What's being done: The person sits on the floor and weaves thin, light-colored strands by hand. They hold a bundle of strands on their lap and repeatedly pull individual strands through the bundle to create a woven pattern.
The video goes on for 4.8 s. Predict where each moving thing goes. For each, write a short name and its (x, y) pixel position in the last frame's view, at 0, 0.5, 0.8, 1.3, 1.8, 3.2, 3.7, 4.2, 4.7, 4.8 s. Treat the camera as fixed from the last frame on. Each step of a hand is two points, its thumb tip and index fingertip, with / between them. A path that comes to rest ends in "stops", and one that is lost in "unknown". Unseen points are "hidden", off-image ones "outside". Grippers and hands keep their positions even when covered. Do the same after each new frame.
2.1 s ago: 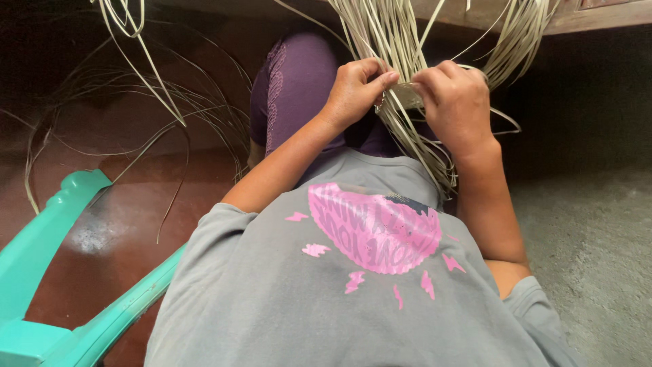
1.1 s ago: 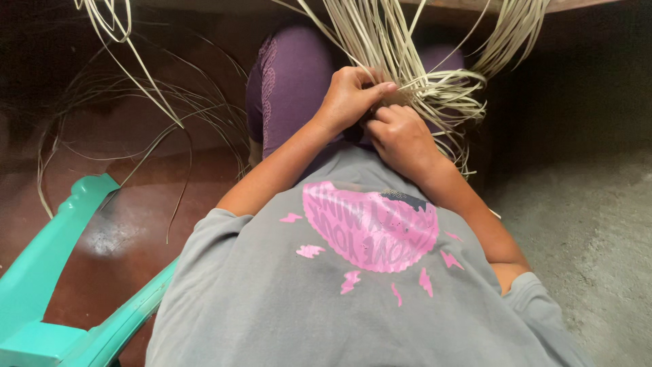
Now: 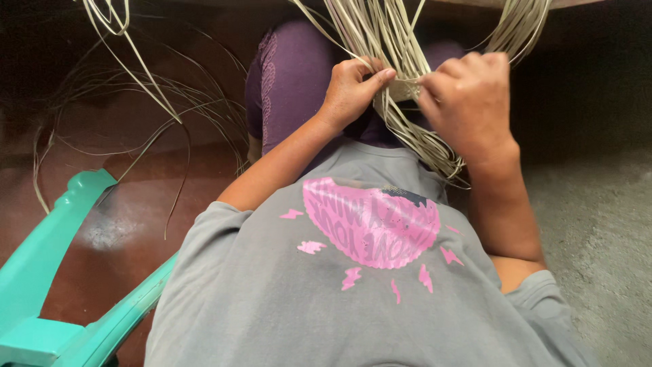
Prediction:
partly woven bundle of pale strands: (403, 89) (404, 85) (406, 84) (398, 83) (404, 85) (410, 93) (411, 95) (412, 96) (421, 95) (423, 94)
left hand: (392, 73)/(388, 80) (394, 72)/(386, 82) (394, 72)/(388, 79) (399, 73)/(392, 79) (391, 69)/(386, 79) (400, 81)/(401, 87) (403, 89)/(402, 85) (404, 102)/(392, 54) (414, 98)/(399, 50) (414, 98)/(398, 47)
right hand: (420, 81)/(425, 88) (462, 34)/(460, 34) (442, 48)/(439, 33) (408, 68)/(417, 77) (395, 126)/(396, 133) (403, 116)/(418, 113) (428, 113)/(435, 102) (403, 135)/(400, 123) (452, 100)/(444, 95) (461, 106)/(444, 94)

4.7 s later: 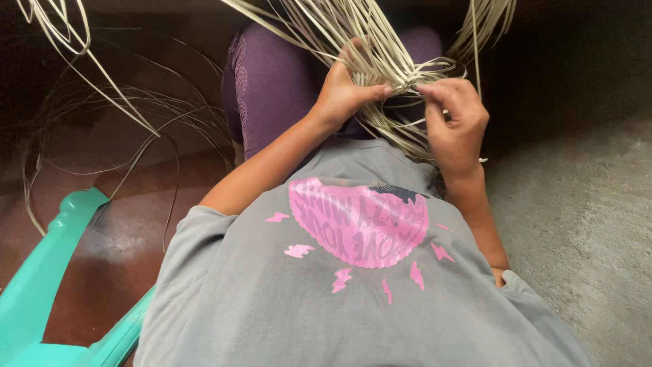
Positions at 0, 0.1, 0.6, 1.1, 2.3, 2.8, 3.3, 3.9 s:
partly woven bundle of pale strands: (398, 88) (400, 86) (398, 85) (396, 82) (389, 83) (385, 79) (382, 78) (395, 87)
right hand: (429, 91)/(420, 87) (438, 96)/(419, 86) (429, 87)/(405, 83) (418, 86)/(396, 86) (412, 94)/(382, 85) (402, 92)/(376, 83) (398, 90)/(370, 82) (422, 73)/(404, 69)

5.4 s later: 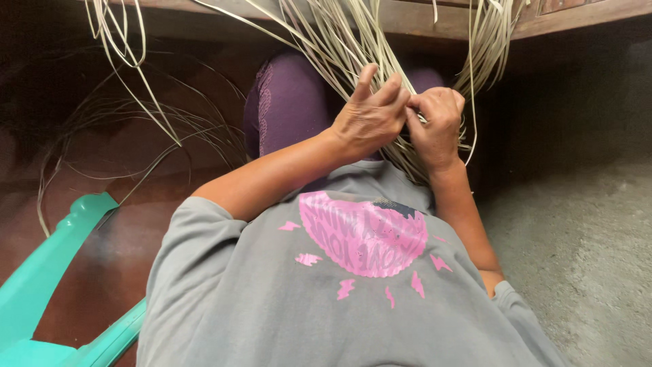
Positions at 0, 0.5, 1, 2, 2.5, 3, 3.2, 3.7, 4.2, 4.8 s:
partly woven bundle of pale strands: (401, 114) (396, 110) (388, 116) (384, 118) (401, 121) (398, 124) (399, 126) (404, 121) (400, 119) (406, 119)
right hand: (404, 106)/(408, 105) (405, 105)/(413, 106) (394, 117)/(397, 114) (386, 120)/(386, 88) (436, 99)/(431, 89) (414, 130)/(403, 102) (418, 133)/(405, 102) (417, 127)/(414, 110) (414, 117)/(421, 114) (413, 113)/(413, 102)

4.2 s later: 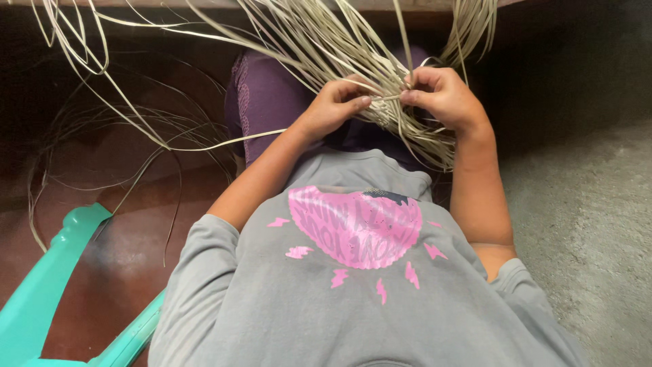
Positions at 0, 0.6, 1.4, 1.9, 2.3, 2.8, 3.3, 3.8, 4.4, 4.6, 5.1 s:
partly woven bundle of pale strands: (385, 102) (392, 101) (382, 96) (383, 93) (377, 95) (379, 98) (374, 94) stops
left hand: (373, 99)/(379, 93) (382, 105)/(384, 99) (364, 93)/(360, 86) (368, 88)/(374, 76) (367, 87)/(370, 80) (367, 89)/(367, 83) (363, 86)/(361, 92) (359, 86)/(355, 89) (354, 79)/(345, 84) stops
right hand: (399, 99)/(407, 94) (397, 95)/(397, 82) (399, 99)/(401, 95) (402, 93)/(406, 63) (391, 94)/(392, 68) (405, 94)/(392, 73) (393, 87)/(389, 82) (375, 81)/(372, 61) (379, 90)/(387, 86) (374, 99)/(385, 105) (392, 78)/(392, 86)

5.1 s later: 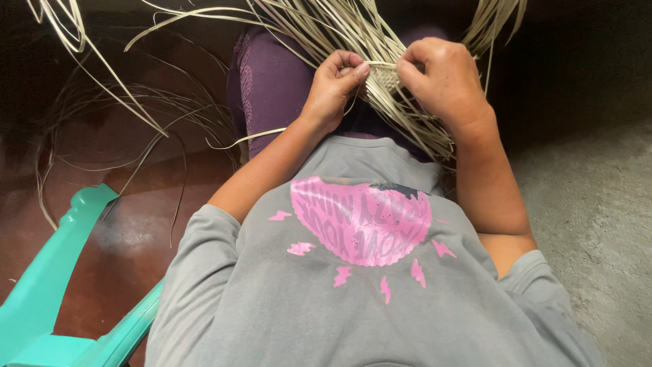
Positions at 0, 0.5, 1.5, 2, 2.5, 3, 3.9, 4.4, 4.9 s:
partly woven bundle of pale strands: (383, 77) (382, 79) (385, 78) (390, 77) (387, 75) (384, 76) (387, 94) (390, 77) (387, 79)
left hand: (367, 66)/(359, 65) (369, 67)/(361, 69) (371, 78)/(363, 72) (397, 83)/(381, 58) (395, 83)/(377, 55) (393, 84)/(372, 53) (380, 82)/(377, 77) (401, 86)/(385, 73) (410, 92)/(396, 64)
right hand: (406, 64)/(406, 72) (391, 94)/(392, 100) (366, 58)/(361, 58) (354, 47)/(346, 46) (344, 47)/(341, 43) (332, 32)/(327, 31) (364, 66)/(369, 72) outside/(358, 7) (397, 14)/(385, 19)

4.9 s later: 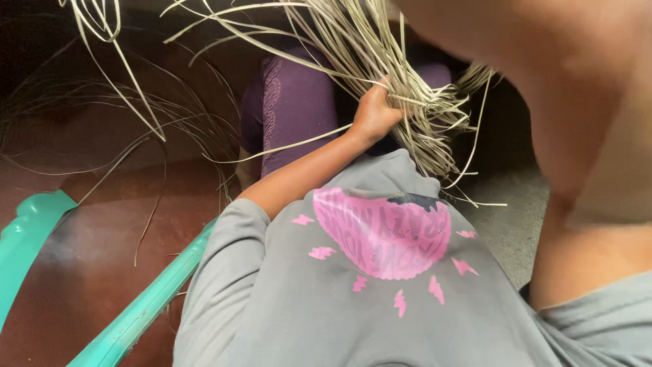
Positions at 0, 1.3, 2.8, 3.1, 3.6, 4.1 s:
left hand: (424, 115)/(411, 90) (370, 99)/(391, 101) (395, 96)/(398, 86) (390, 93)/(391, 86) (399, 97)/(398, 91) (394, 93)/(394, 83)
right hand: (443, 49)/(431, 52) (422, 116)/(422, 107) (421, 116)/(423, 112) (420, 104)/(428, 103) (422, 94)/(434, 92) (416, 98)/(423, 91)

